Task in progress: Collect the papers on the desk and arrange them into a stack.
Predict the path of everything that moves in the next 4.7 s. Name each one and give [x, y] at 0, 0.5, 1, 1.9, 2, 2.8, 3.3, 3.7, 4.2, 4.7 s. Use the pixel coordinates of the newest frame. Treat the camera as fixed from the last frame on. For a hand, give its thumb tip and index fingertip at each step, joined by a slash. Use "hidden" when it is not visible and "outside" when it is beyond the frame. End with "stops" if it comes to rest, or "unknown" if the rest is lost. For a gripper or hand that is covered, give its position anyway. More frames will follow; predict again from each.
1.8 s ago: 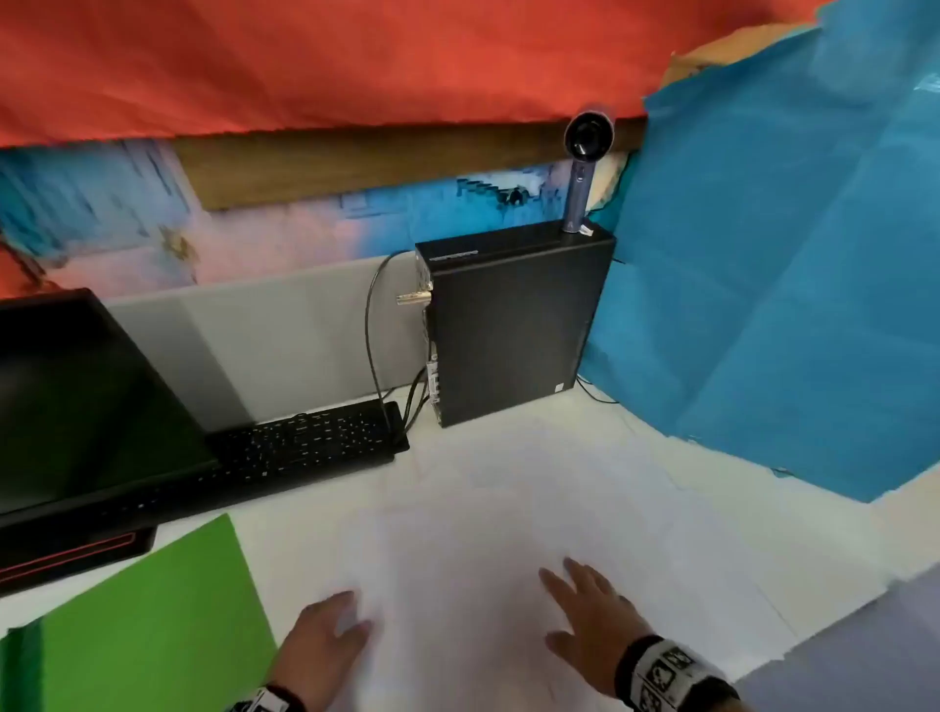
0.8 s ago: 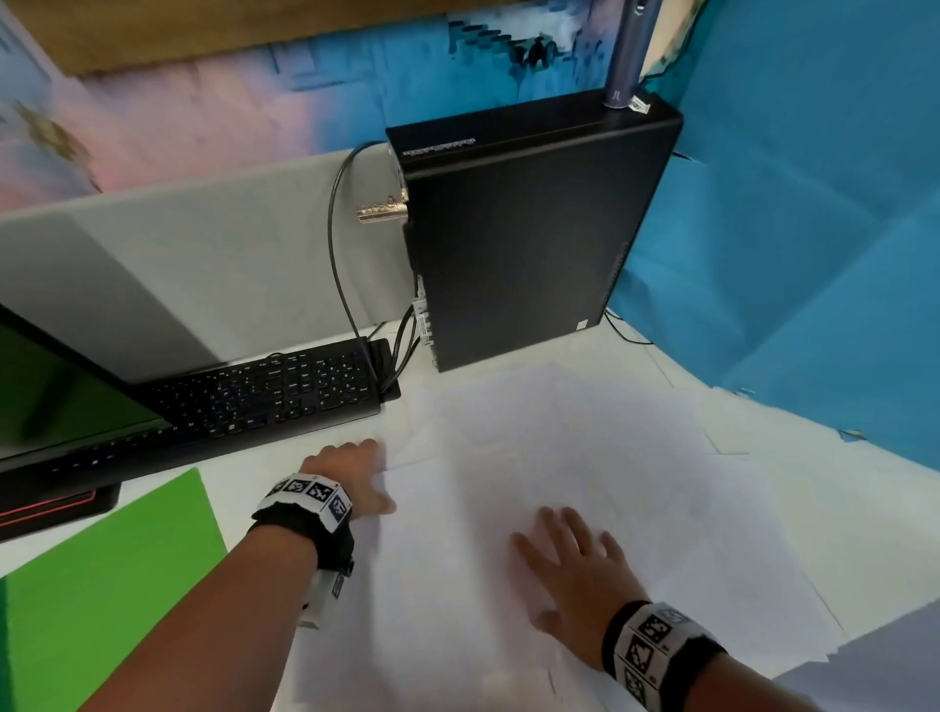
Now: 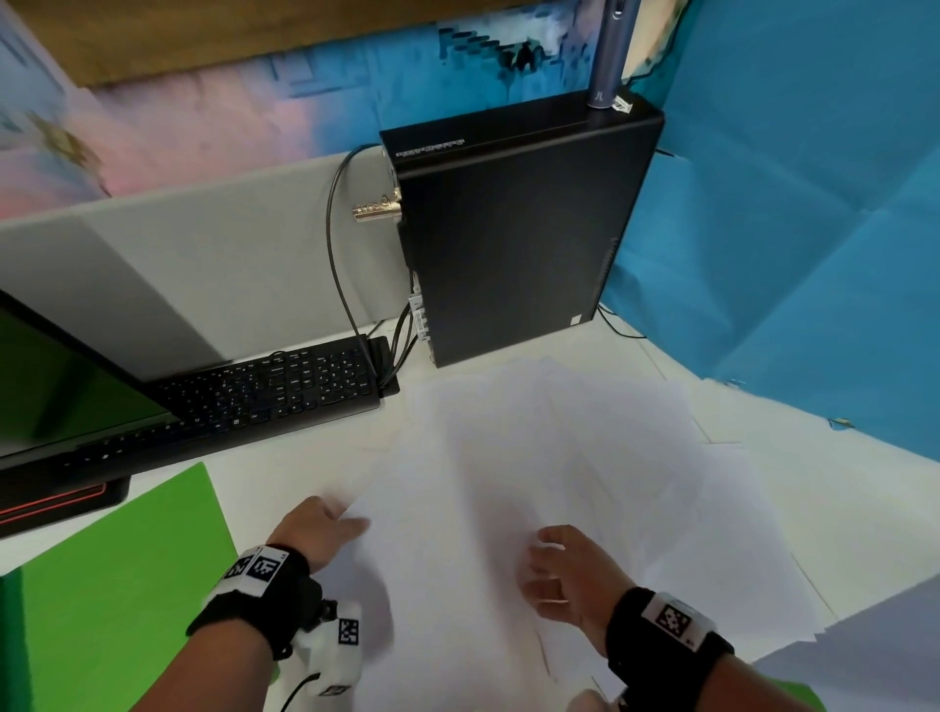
stack of white paper sheets: [448, 555] [443, 565] [445, 556] [476, 509] [473, 514] [473, 543] [457, 549] [474, 558] [479, 553] [478, 561]
left hand: [364, 516]/[342, 536] [343, 582]/[359, 577] [371, 578]/[336, 582] [422, 529]/[409, 519] [424, 531]/[409, 528] [397, 579]/[383, 577] [391, 598]/[376, 598] [422, 601]/[403, 590] [433, 562]/[411, 566] [455, 595]/[458, 580]
right hand: [529, 551]/[529, 543] [552, 557]/[552, 541] [544, 539]/[543, 518] [566, 502]/[566, 494] [556, 520]/[553, 514] [626, 449]/[641, 434] [595, 456]/[607, 438] [579, 548]/[591, 547] [574, 556]/[567, 541] [547, 553]/[557, 546]

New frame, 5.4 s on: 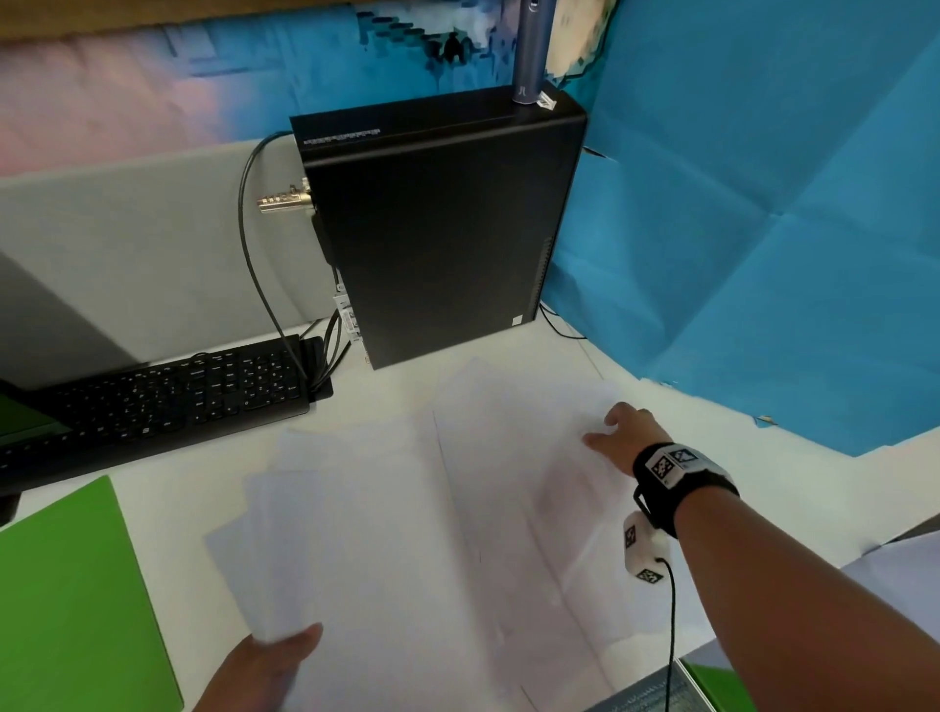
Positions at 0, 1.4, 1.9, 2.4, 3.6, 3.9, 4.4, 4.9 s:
stack of white paper sheets: [411, 565] [399, 570] [389, 573] [412, 560] [509, 514] [548, 532] [577, 559] [608, 559]
right hand: [582, 436]/[607, 424] [522, 416]/[549, 396] [527, 421]/[518, 398] [510, 489]/[522, 495] [579, 598]/[576, 583] [647, 650]/[651, 643] [683, 636]/[689, 650] [695, 628]/[708, 649]

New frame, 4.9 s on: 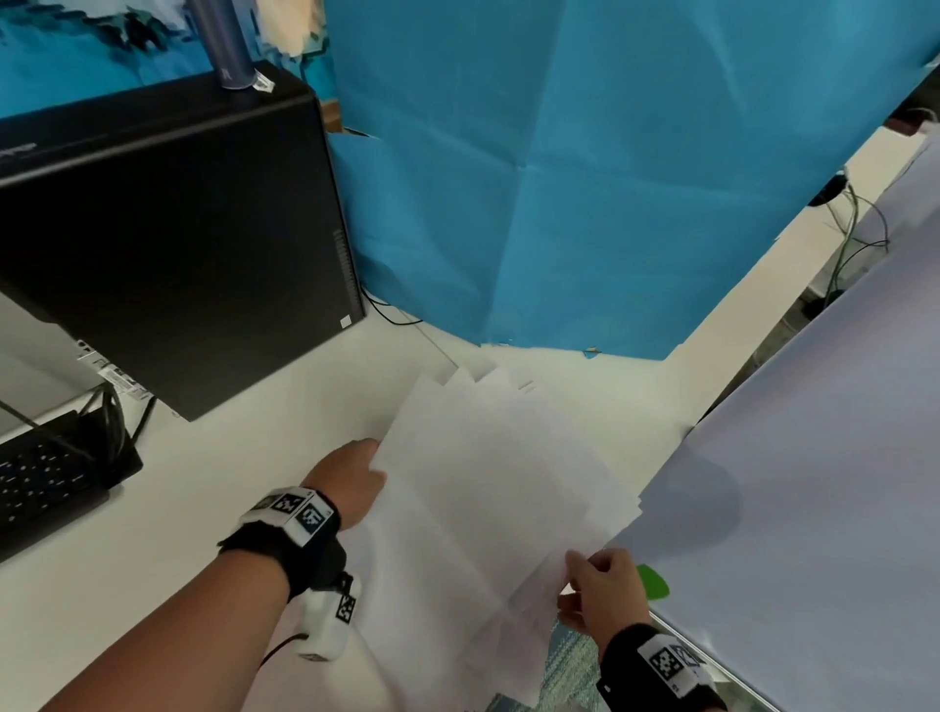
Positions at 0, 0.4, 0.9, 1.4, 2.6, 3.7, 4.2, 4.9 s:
stack of white paper sheets: [482, 529] [497, 533] [474, 529] [386, 522] [311, 546] [299, 552] [312, 532] [316, 544]
left hand: [377, 469]/[378, 463] [397, 510]/[413, 466] [383, 529]/[371, 503] [298, 593]/[321, 588] [171, 613]/[176, 577] [190, 605]/[154, 607] [206, 581]/[184, 555] [241, 629]/[249, 603]
right hand: [570, 558]/[583, 572] [550, 550]/[562, 566] [510, 565]/[505, 553] [389, 604]/[370, 593] [447, 448]/[448, 447] [404, 420]/[403, 438] [403, 449]/[430, 425] [418, 475]/[418, 456]

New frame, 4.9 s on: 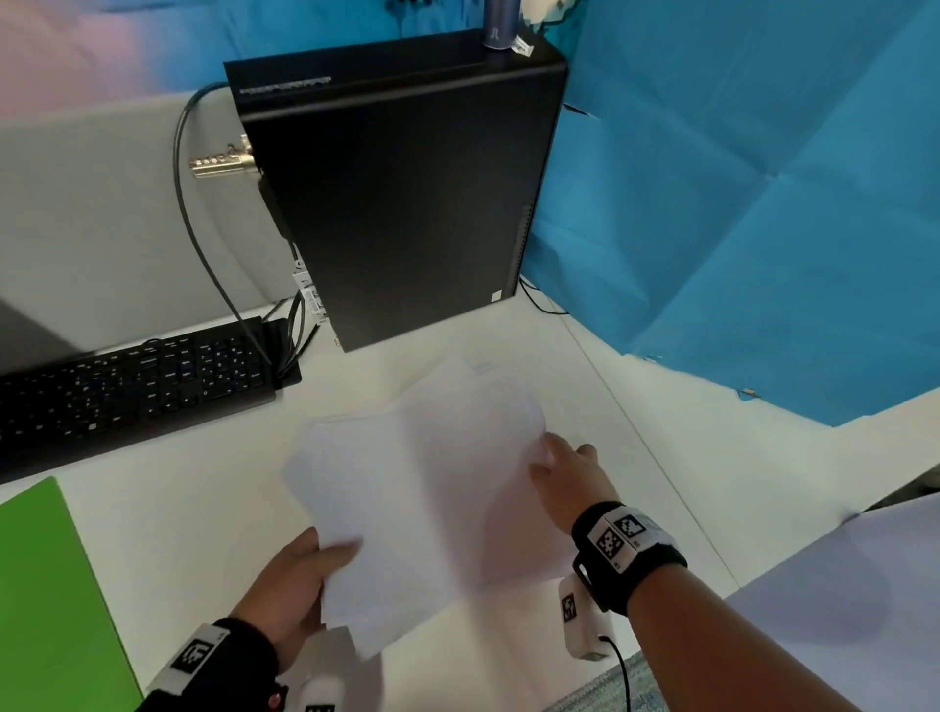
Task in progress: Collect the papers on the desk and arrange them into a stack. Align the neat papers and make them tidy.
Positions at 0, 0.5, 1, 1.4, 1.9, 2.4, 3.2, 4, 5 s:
stack of white paper sheets: [433, 499] [434, 531] [433, 527] [417, 417] [413, 408] [405, 413] [393, 451] [398, 431] [406, 437]
left hand: [360, 552]/[367, 530] [335, 598]/[344, 544] [335, 522]/[326, 476] [310, 496]/[312, 476] [293, 468]/[302, 450] [281, 483]/[292, 452] [263, 474]/[277, 433] [267, 472]/[273, 432] [285, 451]/[285, 443]
right hand: [540, 466]/[539, 446] [551, 510]/[542, 500] [523, 484]/[542, 477] [552, 449]/[537, 427] [542, 429]/[533, 397] [530, 442]/[522, 397] [518, 428]/[508, 405] [520, 435]/[503, 397] [523, 420]/[513, 399]

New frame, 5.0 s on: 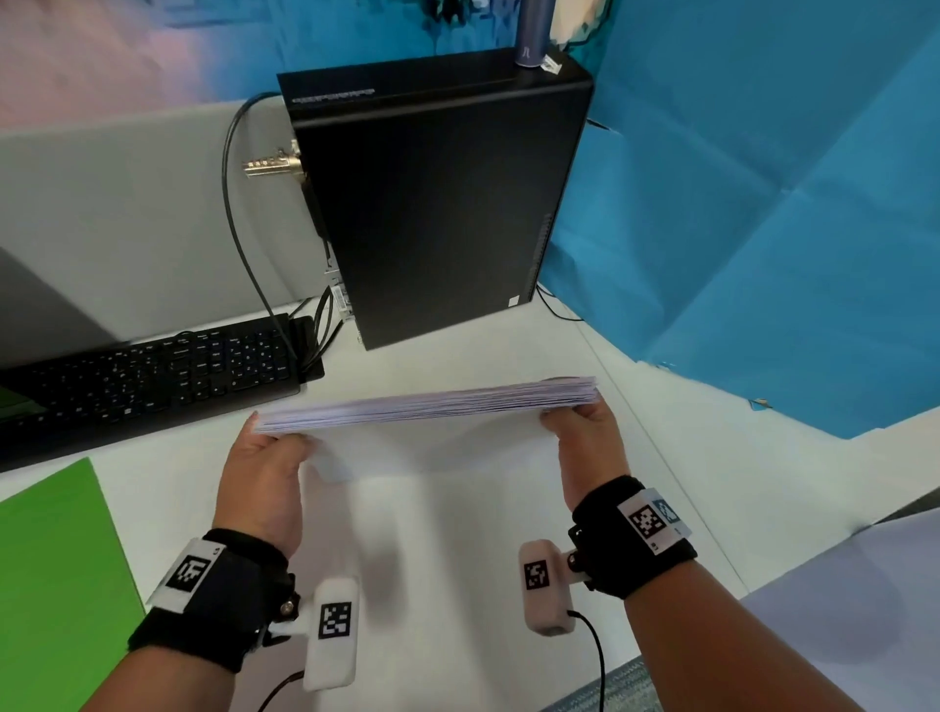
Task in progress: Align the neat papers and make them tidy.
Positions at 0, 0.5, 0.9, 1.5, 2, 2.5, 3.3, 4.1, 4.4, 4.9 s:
stack of white paper sheets: [429, 429] [428, 426] [426, 417] [430, 408] [439, 413] [439, 410] [441, 412] stops
left hand: [313, 439]/[314, 430] [318, 438]/[326, 414] [319, 426]/[323, 402] [312, 438]/[327, 408] [327, 443]/[340, 412] [328, 438]/[339, 407] [278, 369]/[301, 378] [317, 440]/[333, 401] [322, 433]/[332, 424] [317, 401]/[281, 340]
right hand: [541, 417]/[532, 396] [543, 422]/[536, 404] [534, 406]/[535, 388] [547, 419]/[538, 394] [578, 357]/[571, 362] [555, 383]/[560, 359] [546, 419]/[535, 391] [547, 418]/[538, 396] [547, 427]/[532, 397] [541, 428]/[528, 403]

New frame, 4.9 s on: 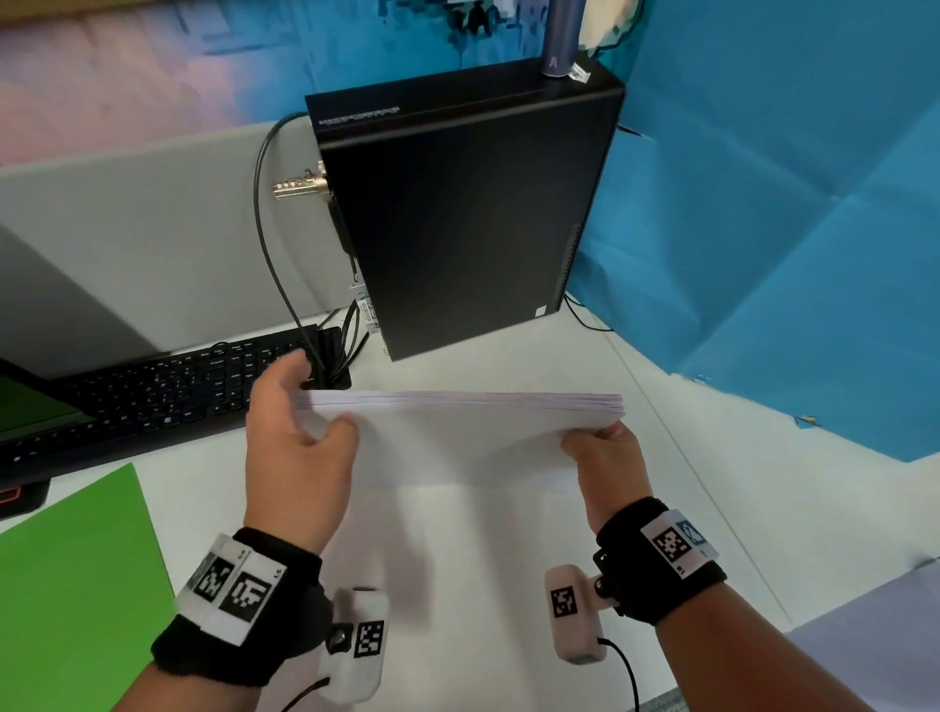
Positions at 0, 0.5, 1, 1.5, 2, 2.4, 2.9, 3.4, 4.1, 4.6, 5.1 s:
stack of white paper sheets: [463, 436] [499, 432] [504, 380] [487, 408] [492, 410] [490, 408] [493, 410] [489, 423] stops
left hand: [340, 417]/[307, 357] [455, 437]/[481, 425] [401, 364]/[413, 367] [401, 429]/[409, 392] [383, 391]/[409, 338] [381, 389]/[397, 333] [388, 391]/[385, 380] [387, 407]/[375, 353] [395, 435]/[413, 387] [404, 438]/[422, 412] [410, 451]/[416, 438]
right hand: [567, 446]/[554, 420] [569, 447]/[564, 436] [607, 384]/[615, 356] [583, 409]/[569, 383] [608, 318]/[597, 353] [590, 365]/[596, 338] [597, 396]/[588, 375] [580, 427]/[563, 390] [579, 448]/[554, 405] [571, 453]/[550, 425] [611, 340]/[606, 363]

